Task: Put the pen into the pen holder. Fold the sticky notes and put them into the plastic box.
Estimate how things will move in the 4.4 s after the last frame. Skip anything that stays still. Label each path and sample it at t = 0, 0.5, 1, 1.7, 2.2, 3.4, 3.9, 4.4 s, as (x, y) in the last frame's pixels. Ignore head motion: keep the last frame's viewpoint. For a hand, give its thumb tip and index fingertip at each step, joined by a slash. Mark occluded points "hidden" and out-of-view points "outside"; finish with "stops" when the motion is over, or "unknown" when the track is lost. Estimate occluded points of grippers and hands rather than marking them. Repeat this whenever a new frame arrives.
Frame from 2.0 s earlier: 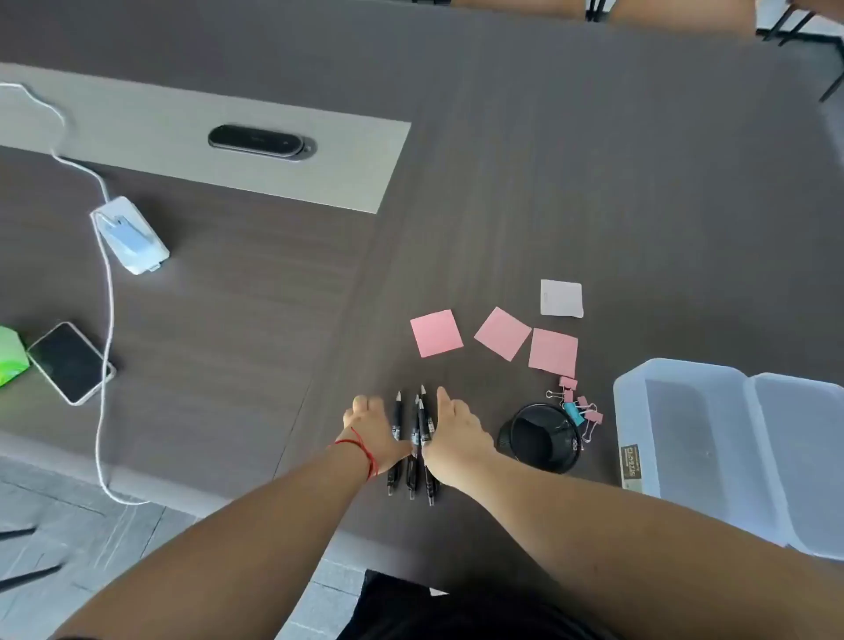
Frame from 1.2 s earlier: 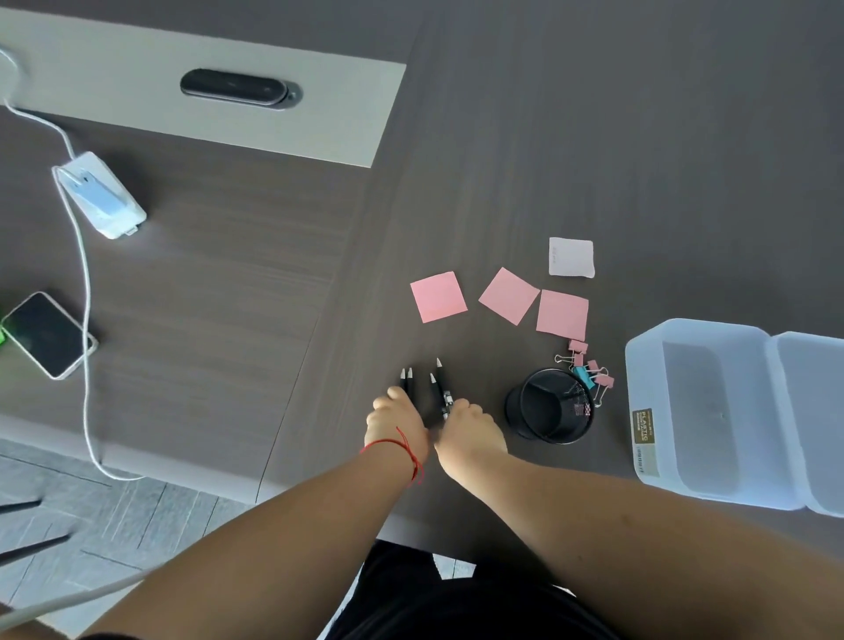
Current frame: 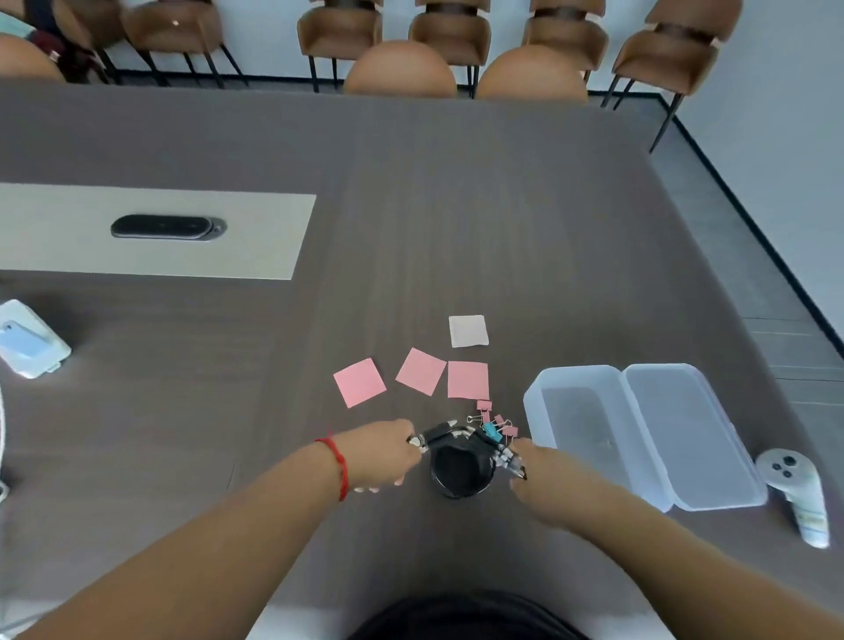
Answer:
bunch of black pens: (433, 435) (450, 444) (465, 452) (454, 456) stops
pink sticky note: (359, 381) (359, 381) (359, 381) (361, 378) (363, 382) (429, 379) (423, 371) (437, 357)
pink sticky note: (421, 371) (421, 371) (421, 371) (421, 371) (421, 371) (432, 378) (424, 369) (437, 356)
pink sticky note: (468, 380) (468, 380) (468, 380) (466, 378) (460, 342) (431, 375) (424, 366) (437, 356)
pale pink sticky note: (468, 330) (468, 330) (468, 330) (468, 330) (468, 330) (466, 332) (435, 337) (433, 356)
left hand: (407, 455)/(407, 464) (431, 475)/(424, 470) (469, 431)/(422, 438) (363, 383)/(323, 392) (355, 383)/(344, 389) (411, 382)/(407, 382) (427, 379)/(422, 360) (431, 364)/(437, 346)
right hand: (507, 476)/(508, 466) (515, 466)/(500, 451) (482, 464)/(503, 443) (467, 380)/(490, 371) (463, 342)/(469, 356) (483, 338)/(476, 337) (460, 344)/(452, 341) (460, 359)/(450, 339)

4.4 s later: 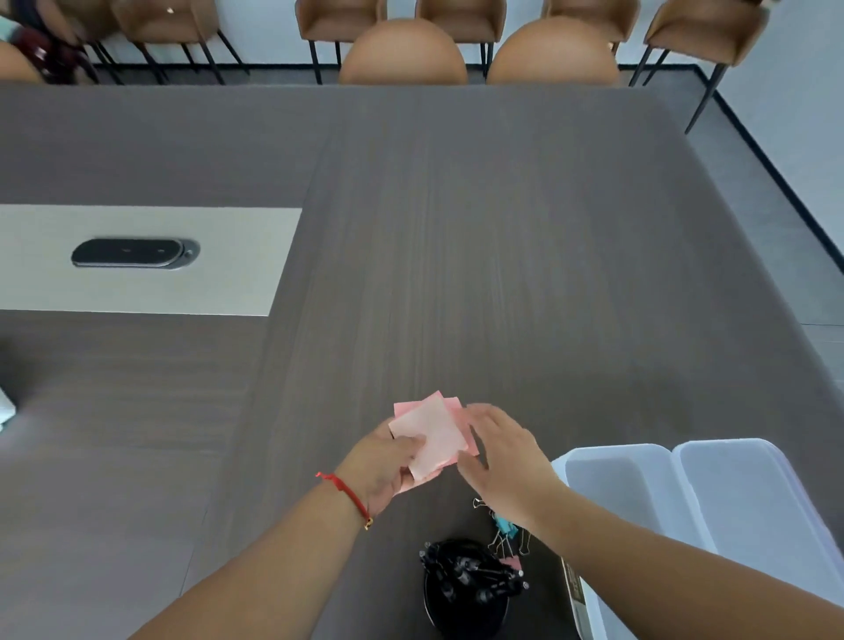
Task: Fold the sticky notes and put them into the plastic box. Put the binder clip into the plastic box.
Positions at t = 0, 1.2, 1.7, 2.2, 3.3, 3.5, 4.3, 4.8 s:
pink sticky note: (433, 437) (597, 503) hidden hidden hidden hidden hidden hidden
pink sticky note: (433, 437) (591, 501) hidden hidden hidden hidden hidden hidden
pink sticky note: (433, 437) (594, 502) hidden hidden hidden hidden hidden hidden
pale pink sticky note: (429, 434) (587, 496) (623, 493) (585, 502) stops
bunch of pink and teal binder clips: (505, 530) (505, 530) (505, 530) (514, 519) (500, 531) (504, 534) (648, 573) (643, 587)
left hand: (425, 446)/(433, 419) (584, 505)/(577, 487) (508, 484)/(493, 462) (488, 530)/(521, 500) (466, 511)/(485, 505) (480, 509)/(489, 515) (664, 574)/(672, 571) (637, 492)/(619, 496)
right hand: (461, 449)/(449, 416) (608, 502)/(604, 501) (615, 511)/(603, 487) (524, 562)/(528, 509) (525, 571)/(519, 520) (525, 570)/(519, 529) (639, 603)/(625, 566) (647, 590)/(642, 553)

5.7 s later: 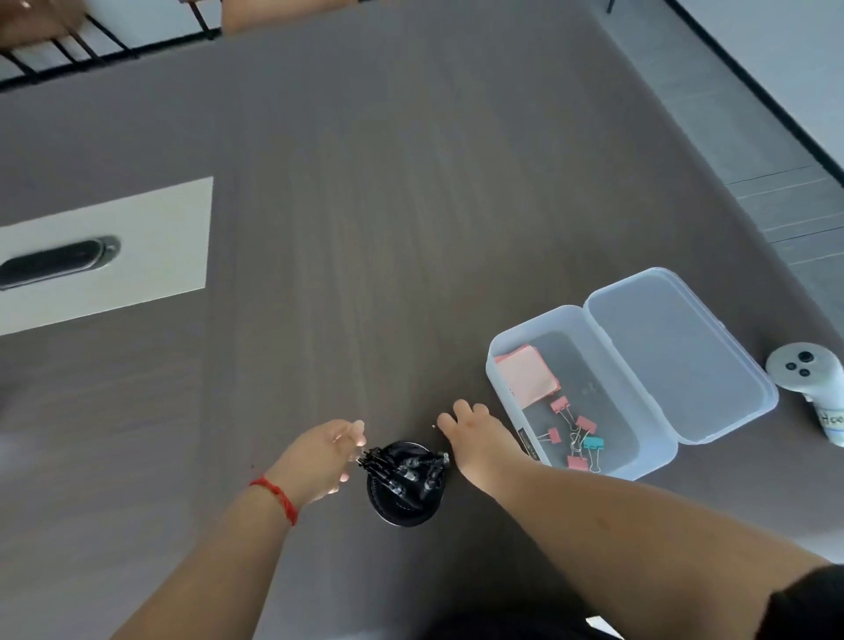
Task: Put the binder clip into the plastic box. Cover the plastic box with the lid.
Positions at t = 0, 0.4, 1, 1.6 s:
pair of teal and pink binder clips: (476, 409) (509, 378) (551, 435) (551, 435)
left hand: (361, 421)/(365, 446) (365, 421)/(361, 436) (435, 432)/(418, 433) (528, 387)/(514, 390)
right hand: (474, 444)/(448, 419) (514, 403)/(507, 390) (632, 427)/(622, 398) (717, 430)/(714, 419)

